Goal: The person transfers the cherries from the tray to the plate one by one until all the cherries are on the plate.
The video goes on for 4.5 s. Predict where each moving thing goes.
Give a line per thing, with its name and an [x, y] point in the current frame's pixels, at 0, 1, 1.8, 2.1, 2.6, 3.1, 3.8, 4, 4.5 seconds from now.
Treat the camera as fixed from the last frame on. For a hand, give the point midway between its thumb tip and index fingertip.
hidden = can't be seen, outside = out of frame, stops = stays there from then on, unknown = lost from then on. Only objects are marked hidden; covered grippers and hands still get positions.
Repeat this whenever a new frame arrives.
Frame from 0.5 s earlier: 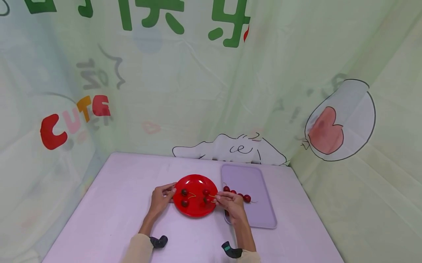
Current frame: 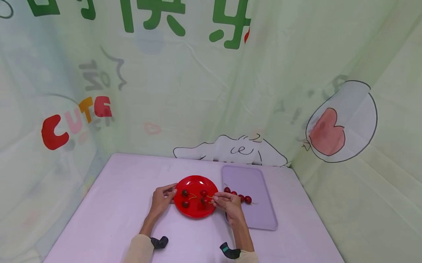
pair of red cherries: [204, 197] [198, 197] [194, 198] stops
right hand: [225, 194] [219, 193] [214, 192] [213, 191] [213, 192] [213, 193] [218, 191] [222, 191] [236, 192]

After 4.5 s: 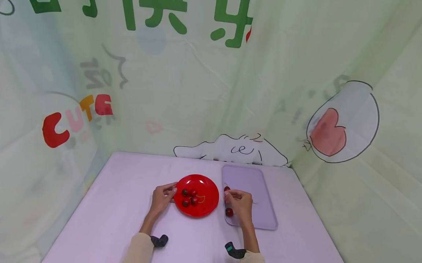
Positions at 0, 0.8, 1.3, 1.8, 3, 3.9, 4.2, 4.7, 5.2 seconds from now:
right hand: [236, 191] [253, 199] [251, 204] [246, 206] [245, 206] [246, 204] [245, 204] [244, 204] [242, 202]

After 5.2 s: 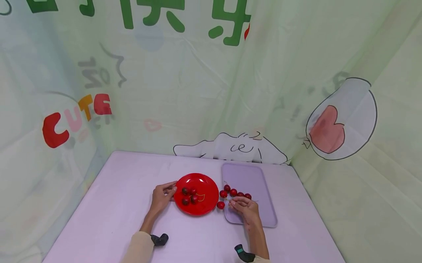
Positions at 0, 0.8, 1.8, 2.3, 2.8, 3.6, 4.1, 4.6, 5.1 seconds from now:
pair of red cherries: [222, 199] [217, 197] [209, 199] [207, 199] [205, 199] stops
right hand: [242, 200] [237, 196] [229, 194] [227, 194] [224, 193] [220, 193] [219, 193] [221, 191] [235, 187]

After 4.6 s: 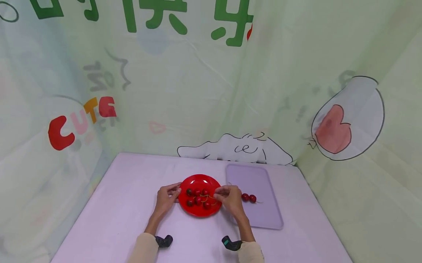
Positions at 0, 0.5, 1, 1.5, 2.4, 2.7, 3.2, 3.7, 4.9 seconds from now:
right hand: [225, 192] [239, 188] [248, 188] [260, 191] [276, 197] [275, 199] stops

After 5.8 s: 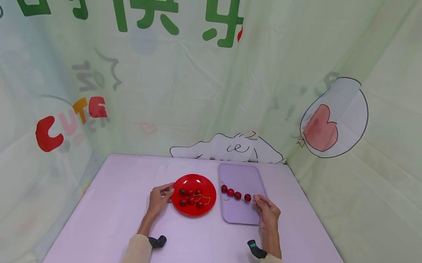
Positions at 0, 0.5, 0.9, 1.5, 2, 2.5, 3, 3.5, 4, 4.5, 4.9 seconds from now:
single red cherry: [248, 197] [246, 197] [243, 197] [234, 194] [221, 193] [213, 192] [208, 191] [206, 193] stops
right hand: [266, 195] [265, 193] [261, 192] [251, 188] [237, 186] [228, 184] [223, 183] [221, 184] [221, 190] [221, 193] [221, 194]

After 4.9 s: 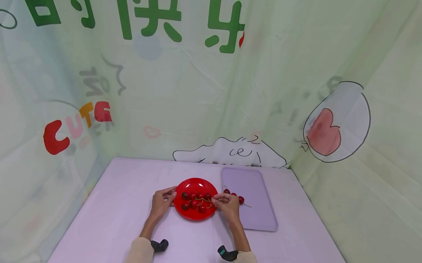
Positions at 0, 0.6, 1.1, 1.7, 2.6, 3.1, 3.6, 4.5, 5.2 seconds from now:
right hand: [223, 198] [225, 198] [239, 195] [258, 195] [263, 203] [261, 206] [261, 206] [262, 205] [263, 203]

